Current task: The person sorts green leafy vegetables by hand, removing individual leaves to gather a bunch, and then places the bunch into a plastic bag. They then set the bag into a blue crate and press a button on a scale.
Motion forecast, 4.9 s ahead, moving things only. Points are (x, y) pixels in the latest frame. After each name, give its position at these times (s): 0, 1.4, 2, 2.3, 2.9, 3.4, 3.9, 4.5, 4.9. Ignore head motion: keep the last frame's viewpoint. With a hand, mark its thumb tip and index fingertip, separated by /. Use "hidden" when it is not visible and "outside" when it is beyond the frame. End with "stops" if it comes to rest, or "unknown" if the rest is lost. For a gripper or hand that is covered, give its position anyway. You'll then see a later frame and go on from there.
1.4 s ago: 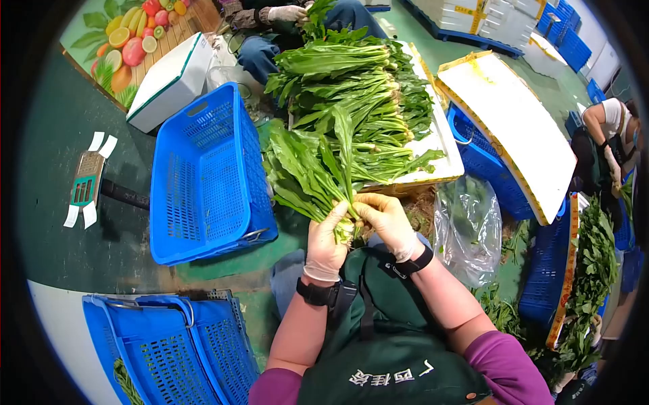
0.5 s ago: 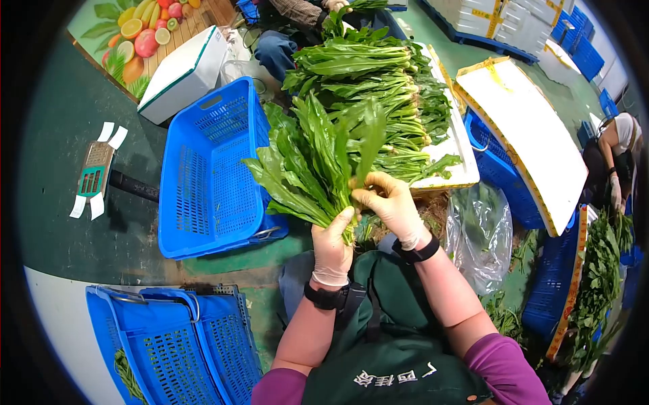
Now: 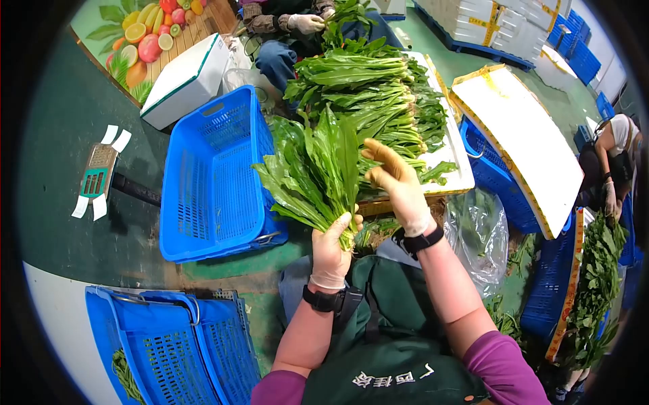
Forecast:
bunch of green leafy vegetables: (316, 177) (323, 179) (323, 186) (318, 184) (318, 183) (322, 173) (331, 178) (300, 179) (315, 169)
single green leafy sprig: hidden hidden hidden hidden (399, 225) (399, 225) (399, 225) (401, 222) (461, 204)
left hand: (346, 216)/(345, 202) (344, 214)/(342, 199) (349, 215)/(342, 199) (345, 215)/(334, 199) (343, 212)/(333, 196) (350, 212)/(340, 199) (349, 227)/(340, 212) (326, 224)/(322, 210) (332, 217)/(341, 202)
right hand: (372, 173)/(367, 148) (363, 220)/(359, 216) (364, 213)/(368, 198) (354, 224)/(355, 203) (351, 225)/(357, 218) (390, 171)/(389, 152) (433, 169)/(425, 165) (426, 227)/(425, 225) (463, 237)/(455, 230)

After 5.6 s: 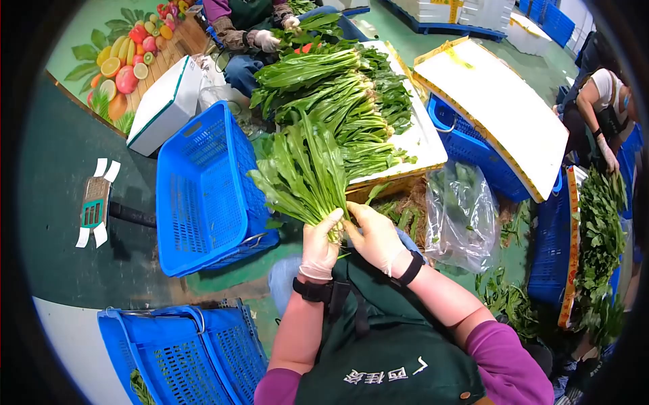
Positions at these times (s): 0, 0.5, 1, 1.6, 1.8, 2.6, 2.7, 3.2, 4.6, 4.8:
bunch of green leafy vegetables: (307, 177) (296, 184) (309, 180) (323, 170) (319, 176) (319, 176) (318, 176) (275, 179) (320, 171) (312, 176)
single green leafy sprig: (340, 187) (350, 177) (359, 176) hidden hidden hidden hidden hidden hidden hidden
left hand: (337, 213)/(332, 199) (323, 209)/(321, 200) (338, 211)/(333, 199) (338, 209)/(342, 202) (342, 212)/(348, 202) (349, 211)/(344, 201) (342, 208)/(337, 200) (302, 206)/(307, 187) (340, 208)/(337, 194) (342, 209)/(335, 195)
right hand: (350, 222)/(348, 203) (363, 220)/(355, 204) (363, 213)/(364, 207) (375, 197)/(360, 190) (361, 205)/(352, 197) (359, 214)/(357, 198) (358, 221)/(356, 205) (382, 164)/(382, 152) (354, 199)/(351, 190) (355, 200)/(359, 179)

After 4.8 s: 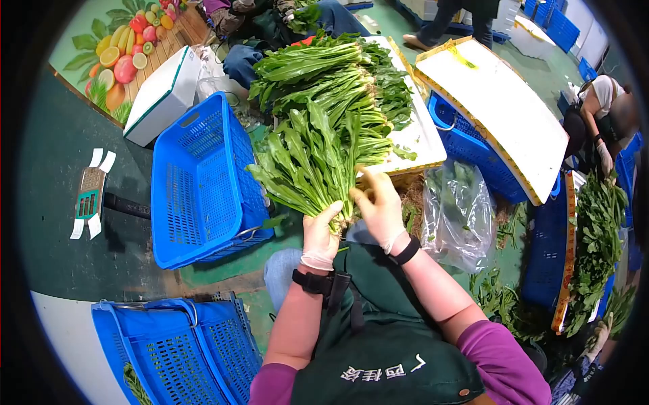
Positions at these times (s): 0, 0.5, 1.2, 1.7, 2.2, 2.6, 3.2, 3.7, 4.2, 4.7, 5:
bunch of green leafy vegetables: (309, 170) (304, 172) (322, 168) (291, 169) (287, 171) (295, 169) (321, 166) (313, 173) (307, 168) (314, 164) (310, 169)
left hand: (338, 205)/(332, 190) (320, 205)/(318, 196) (342, 207)/(339, 195) (331, 202)/(310, 189) (325, 205)/(309, 189) (336, 205)/(317, 188) (347, 205)/(340, 191) (332, 203)/(328, 192) (333, 201)/(335, 190) (341, 205)/(339, 189) (338, 208)/(340, 189)
right hand: (352, 196)/(357, 175) (342, 227)/(344, 222) (355, 214)/(358, 209) (337, 207)/(342, 208) (332, 211)/(336, 213) (352, 191)/(371, 171) (353, 204)/(349, 191) (351, 201)/(344, 189) (348, 206)/(346, 193) (354, 193)/(358, 186) (350, 198)/(351, 193)

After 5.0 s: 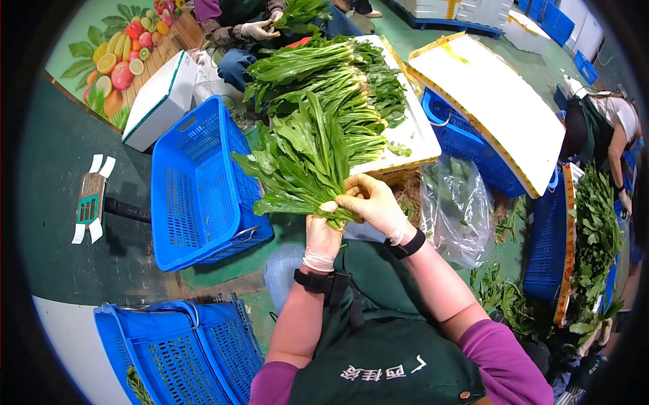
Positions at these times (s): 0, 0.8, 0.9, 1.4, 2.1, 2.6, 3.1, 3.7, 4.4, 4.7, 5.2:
bunch of green leafy vegetables: (304, 167) (317, 166) (319, 164) (356, 165) (398, 168) (387, 167) (389, 172) (376, 171) (350, 171) (329, 165) (328, 169)
left hand: (333, 205)/(335, 186) (335, 197)/(338, 188) (340, 199)/(341, 189) (365, 218)/(355, 199) (405, 219)/(401, 207) (402, 217)/(399, 206) (396, 227)/(392, 217) (361, 218)/(353, 198) (339, 223)/(331, 205) (331, 221)/(327, 212) (335, 225)/(331, 214)
right hand: (344, 195)/(345, 190) (355, 201)/(353, 180) (358, 201)/(355, 181) (354, 211)/(348, 189) (394, 197)/(381, 193) (422, 194)/(409, 189) (429, 182)/(433, 174) (447, 160)/(442, 150) (441, 112)/(435, 110) (419, 163)/(417, 148) (402, 116)/(396, 109)

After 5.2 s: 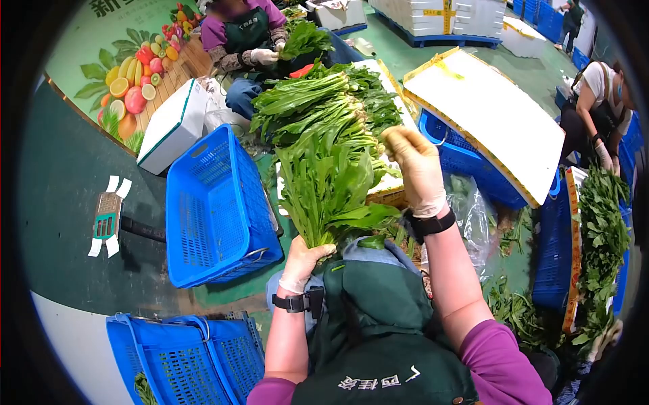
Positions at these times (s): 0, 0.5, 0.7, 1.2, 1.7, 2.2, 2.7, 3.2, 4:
bunch of green leafy vegetables: (327, 194) (328, 203) (328, 204) (320, 194) (320, 198) (318, 199) (321, 202) (322, 197) (302, 191)
left hand: (333, 246)/(330, 235) (337, 253)/(335, 238) (337, 251)/(335, 237) (328, 243)/(324, 234) (322, 240)/(312, 222) (328, 246)/(323, 232) (331, 249)/(326, 232) (325, 246)/(320, 230) (320, 242)/(316, 228)
right hand: (384, 144)/(379, 138) (350, 181)/(346, 169) (350, 185)/(347, 176) (391, 190)/(390, 182) (337, 189)/(333, 176) (343, 200)/(341, 193) (340, 192)/(339, 187) (375, 174)/(368, 172) (385, 237)/(377, 217)

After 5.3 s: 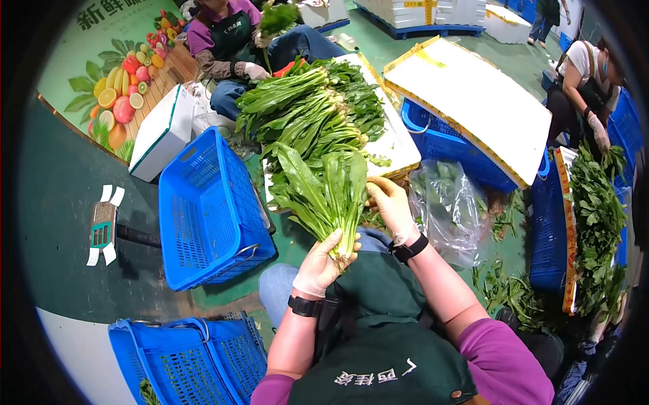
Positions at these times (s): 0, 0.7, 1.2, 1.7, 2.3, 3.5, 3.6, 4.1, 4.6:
bunch of green leafy vegetables: (327, 197) (450, 186) (580, 183) (479, 179) (466, 187) (474, 189) (487, 197) (487, 197) (482, 200)
clear plastic bag: (448, 211) (448, 211) (457, 207) (474, 196) (486, 186) (463, 201) (465, 199) (468, 205) (481, 204)
left hand: (335, 231)/(350, 229) (414, 258)/(399, 234) (458, 239)/(456, 227) (449, 170)/(454, 165) (475, 173)/(465, 149) (470, 182)/(463, 153) (467, 182)/(461, 155) (459, 199)/(459, 171) (472, 200)/(472, 169)
right hand: (367, 188)/(365, 182) (406, 223)/(402, 202) (523, 221)/(530, 210) (457, 211)/(463, 191) (455, 196)/(462, 181) (464, 215)/(465, 197) (484, 210)/(482, 196) (490, 227)/(486, 219) (467, 208)/(469, 207)

